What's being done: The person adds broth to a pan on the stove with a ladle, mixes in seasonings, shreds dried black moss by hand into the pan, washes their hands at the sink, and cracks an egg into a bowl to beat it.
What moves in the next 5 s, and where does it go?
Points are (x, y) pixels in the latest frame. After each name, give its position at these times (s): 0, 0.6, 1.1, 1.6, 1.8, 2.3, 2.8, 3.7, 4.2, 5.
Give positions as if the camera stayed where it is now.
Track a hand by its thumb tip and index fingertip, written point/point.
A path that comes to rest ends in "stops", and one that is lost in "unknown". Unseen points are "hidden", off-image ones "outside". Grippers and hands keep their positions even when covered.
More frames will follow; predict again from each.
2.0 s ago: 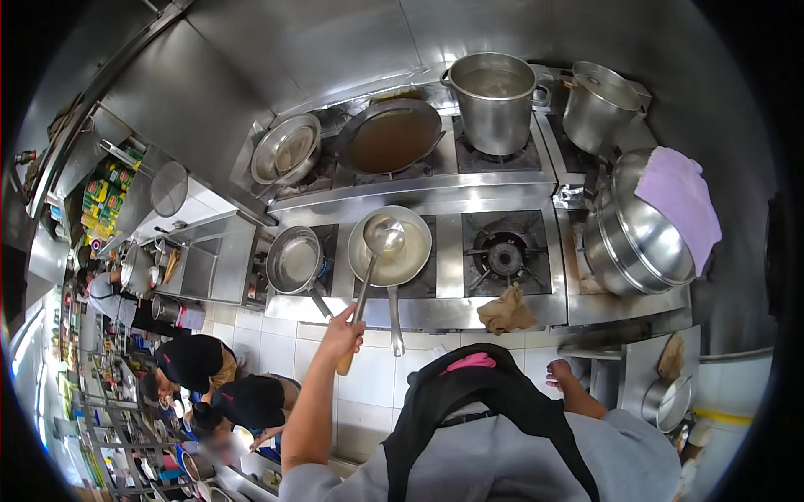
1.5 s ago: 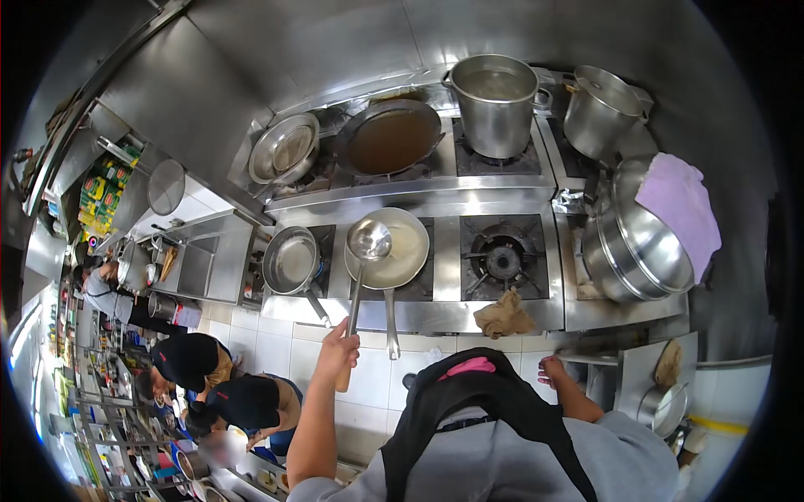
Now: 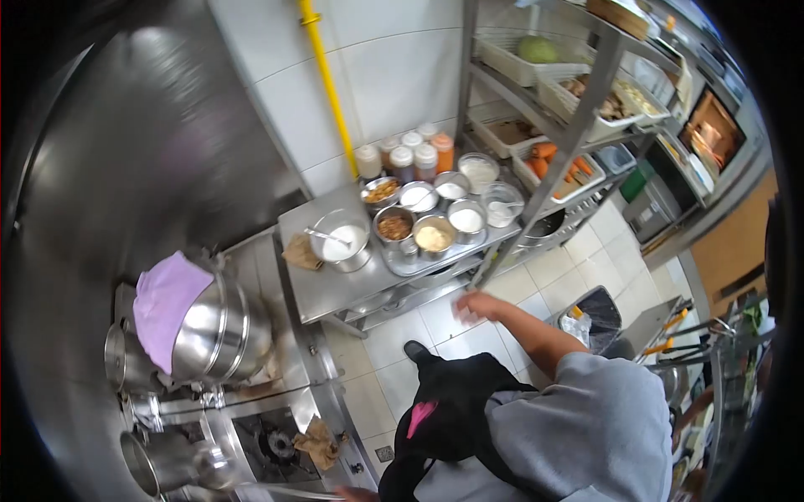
steel ladle with wooden handle: (258, 486) (308, 382) (332, 367) (373, 291) (405, 277) (408, 270) (406, 272) (399, 289) (397, 287) (407, 284)
small metal spoon: (421, 200) (418, 192) (421, 194) (430, 195) (432, 207) (471, 214) (475, 216) (440, 230) (442, 229) (424, 223)
left hand: (339, 477)/(335, 483) (378, 421)/(378, 424) (397, 417)/(400, 416) (409, 349)/(410, 346) (424, 333)/(421, 330) (428, 322)/(422, 318) (426, 323)/(419, 317) (422, 339)/(417, 333) (420, 338)/(415, 330) (429, 333)/(426, 329)
right hand: (456, 305)/(453, 307) (425, 181)/(420, 184) (430, 182)/(425, 190) (451, 175)/(443, 184) (452, 186)/(445, 197) (479, 205)/(475, 211) (491, 202)/(483, 209) (445, 222)/(442, 229) (447, 217)/(441, 224) (447, 203)/(441, 213)

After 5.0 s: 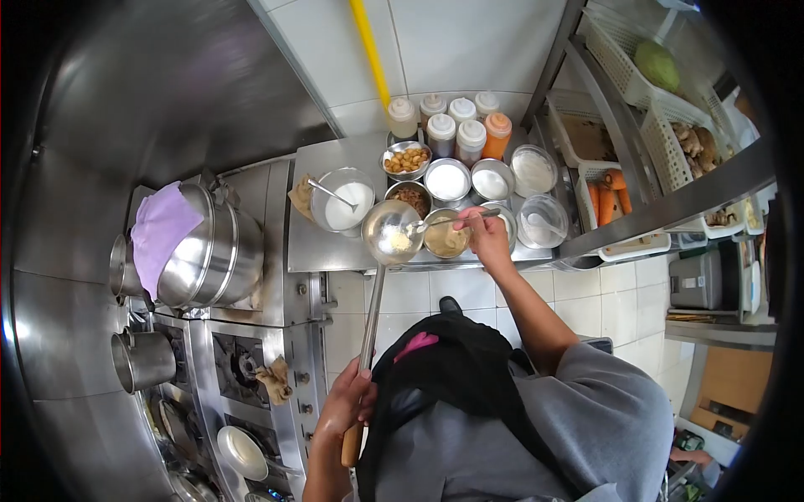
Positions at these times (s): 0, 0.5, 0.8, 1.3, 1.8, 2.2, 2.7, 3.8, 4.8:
steel ladle with wooden handle: (376, 301) (343, 311) (304, 365) (270, 478) (275, 475) (285, 475) (283, 478) hidden (257, 412)
small metal spoon: (437, 222) (451, 239) hidden hidden hidden hidden hidden hidden hidden
squeeze bottle of brown sauce: (402, 119) (402, 119) (420, 118) (404, 87) (231, 386) (274, 455) (270, 449) (390, 91) hidden
left hand: (370, 368)/(377, 354) (340, 375)/(352, 359) (309, 432)/(320, 412) (280, 480)/(284, 479) (279, 487)/(282, 486) (297, 487)/(294, 486) (299, 488)/(292, 489) (285, 478)/(282, 472) (278, 421)/(280, 418)
right hand: (472, 210)/(461, 218) (462, 230)/(470, 204) (403, 116)/(412, 99) (389, 83)/(400, 47) (259, 404)/(236, 375) (274, 466)/(275, 448) (269, 461)/(275, 443) (381, 102)/(380, 90) (396, 107)/(414, 97)

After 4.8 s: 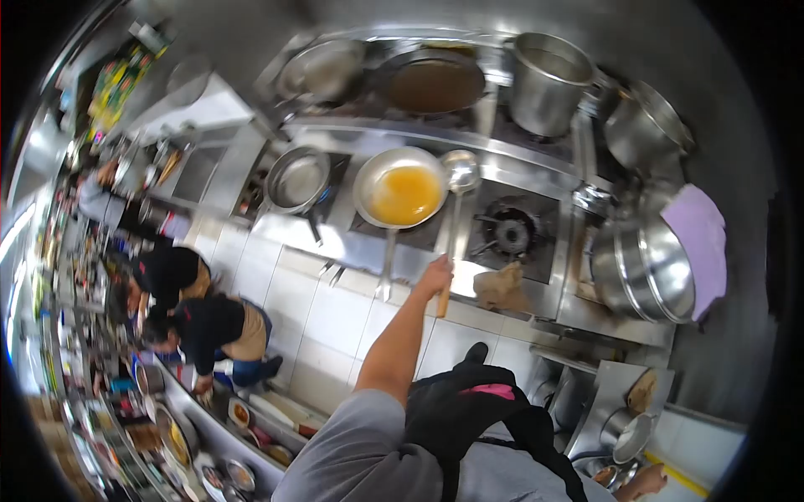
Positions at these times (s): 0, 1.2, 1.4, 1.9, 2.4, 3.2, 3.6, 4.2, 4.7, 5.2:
left hand: (451, 261)/(452, 262) (309, 452)/(308, 453) (305, 467)/(304, 468) (316, 480)/(318, 484) (308, 471)/(310, 477) stops
right hand: (664, 454)/(661, 463) (337, 364)/(335, 353) (339, 361)/(337, 349) (343, 365)/(340, 357) (322, 430)/(319, 428) (310, 467)/(306, 463) (309, 467)/(307, 463) (311, 467)/(306, 464) (308, 467)/(311, 468) (310, 468)/(313, 469)

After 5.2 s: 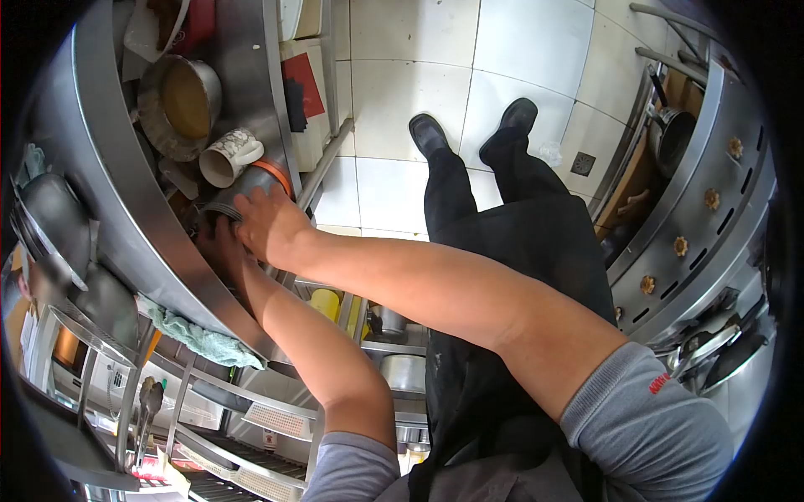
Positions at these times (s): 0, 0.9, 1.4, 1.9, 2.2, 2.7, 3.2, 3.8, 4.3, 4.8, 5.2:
clump of dried black moss: hidden hidden hidden hidden (253, 211) (272, 223) (333, 164) (336, 180) (359, 190) (386, 177) (389, 170)
left hand: (223, 213)/(220, 208) (243, 227)/(233, 228) (240, 226)/(224, 216) (231, 231)/(223, 231) (245, 248)/(238, 252) (238, 244)/(222, 239) (238, 221)/(224, 220) (281, 219)/(261, 212) (330, 219)/(311, 197) (242, 219)/(230, 228) (243, 215)/(222, 226)
right hand: (253, 236)/(252, 228) (244, 201)/(239, 205) (263, 203)/(274, 207) (272, 208)/(277, 203) (240, 222)/(250, 212) (257, 201)/(249, 207) (336, 135)/(301, 134) (316, 156)/(315, 154) (335, 160)/(347, 165) (362, 146)/(371, 149) (365, 137)/(376, 142)

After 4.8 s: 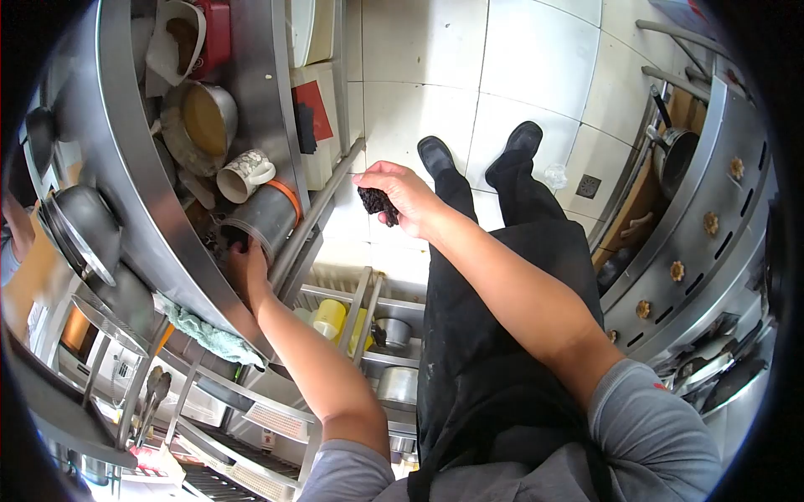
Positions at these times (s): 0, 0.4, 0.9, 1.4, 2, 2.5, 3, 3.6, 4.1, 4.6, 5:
clump of dried black moss: (377, 203) (380, 198) (381, 191) (356, 215) (289, 243) (345, 213) (502, 265) outside outside outside outside
left hand: (254, 231)/(243, 238) (255, 228)/(236, 235) (241, 256)/(226, 240) (250, 271)/(235, 256) (281, 260)/(265, 244) (314, 250)/(285, 218) (381, 356)/(372, 298) outside unknown
right hand: (356, 176)/(366, 179) (359, 168)/(369, 172) (360, 162)/(368, 167) (330, 193)/(335, 195) (265, 230)/(262, 220) (337, 180)/(335, 170) (531, 228)/(506, 177) outside unknown

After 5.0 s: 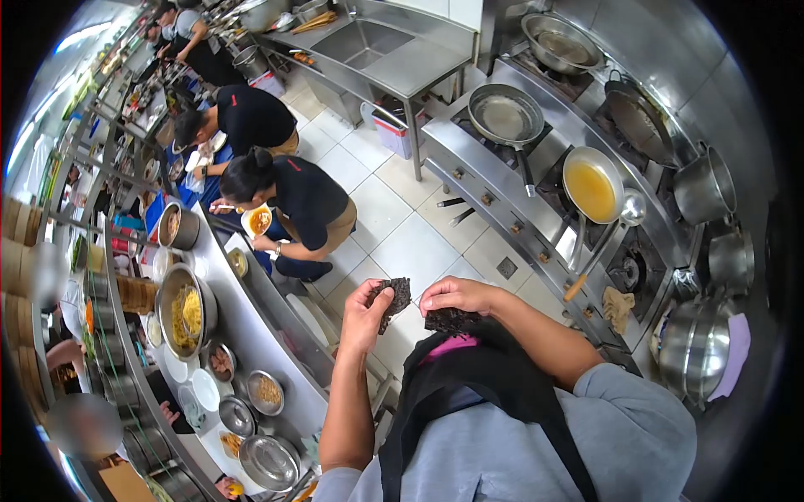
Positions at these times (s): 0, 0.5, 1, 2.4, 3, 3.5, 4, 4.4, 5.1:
clump of dried black moss: (447, 320) (469, 239) (529, 184) (553, 148) (629, 184) (637, 171) (522, 139) (493, 137) (501, 118)
left hand: (390, 288)/(392, 286) (454, 223)/(451, 224) (519, 164)/(515, 159) (523, 88)/(530, 88) (637, 103)/(634, 104) (647, 140)/(647, 139) (521, 123)/(525, 119) (487, 120)/(489, 116) (493, 107)/(497, 98)
right hand: (426, 303)/(425, 312) (461, 229)/(455, 238) (527, 170)/(518, 174) (553, 133)/(546, 136) (637, 175)/(627, 171) (648, 170)/(643, 167) (524, 129)/(523, 132) (490, 122)/(490, 123) (499, 114)/(500, 115)

